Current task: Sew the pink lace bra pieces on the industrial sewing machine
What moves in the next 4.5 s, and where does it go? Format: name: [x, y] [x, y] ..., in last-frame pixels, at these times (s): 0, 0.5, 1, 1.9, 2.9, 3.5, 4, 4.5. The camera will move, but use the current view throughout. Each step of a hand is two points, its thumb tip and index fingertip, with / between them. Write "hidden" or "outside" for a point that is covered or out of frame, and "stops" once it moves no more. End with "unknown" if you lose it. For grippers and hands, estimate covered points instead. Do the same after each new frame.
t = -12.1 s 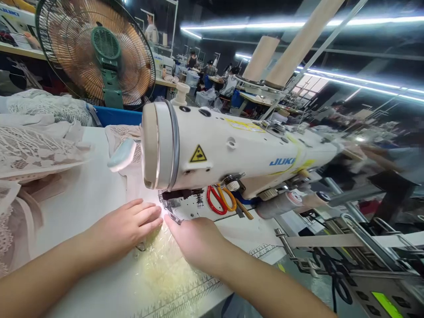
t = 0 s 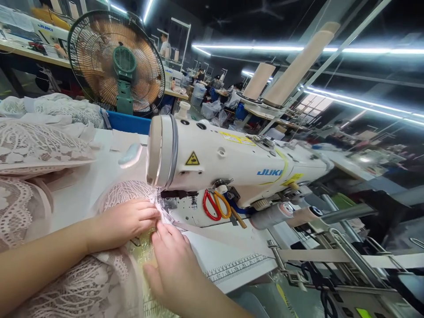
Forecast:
pink lace bra piece: [119, 243] [114, 242] [114, 238] [114, 230] [129, 233] stops
right hand: [144, 267]/[150, 238] [163, 272]/[160, 247] [168, 270]/[165, 251] [160, 280]/[164, 239] [166, 256]/[158, 234] [173, 256]/[169, 228] [172, 263]/[166, 231] [170, 265]/[162, 232]

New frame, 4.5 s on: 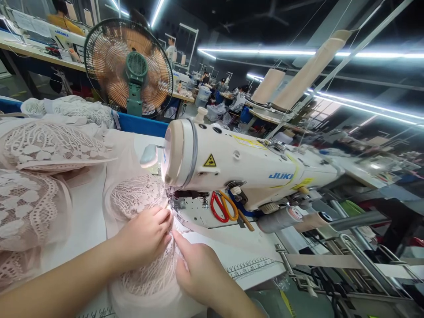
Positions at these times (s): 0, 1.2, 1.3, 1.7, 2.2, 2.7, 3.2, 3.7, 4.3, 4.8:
pink lace bra piece: [142, 230] [144, 227] [144, 227] [145, 224] [145, 222] [144, 221] [142, 218] [144, 208] [142, 196] [147, 200]
left hand: [169, 232]/[171, 223] [168, 219]/[169, 213] [168, 219]/[168, 214] [170, 220]/[169, 215] [170, 218]/[169, 212] [152, 214]/[158, 219] [150, 215]/[158, 217] [139, 249]/[149, 206] [140, 228]/[143, 189] [141, 209]/[139, 188]
right hand: [181, 262]/[173, 230] [180, 246]/[173, 214] [180, 244]/[173, 212] [177, 241]/[172, 212] [176, 238]/[172, 211] [179, 241]/[171, 218] [172, 239]/[173, 214] [178, 232]/[177, 232] [188, 250]/[173, 210] [189, 250]/[173, 219]

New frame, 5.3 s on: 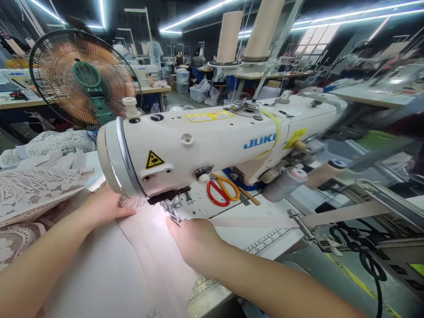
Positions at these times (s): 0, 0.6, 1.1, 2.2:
pink lace bra piece: [142, 216] [145, 222] [144, 217] [142, 207]
left hand: [131, 200]/[131, 187] [170, 280]/[180, 267] [155, 257]/[173, 252] [151, 228]/[161, 224]
right hand: [194, 250]/[174, 229] [214, 268]/[198, 266] [200, 248]/[190, 249] unknown

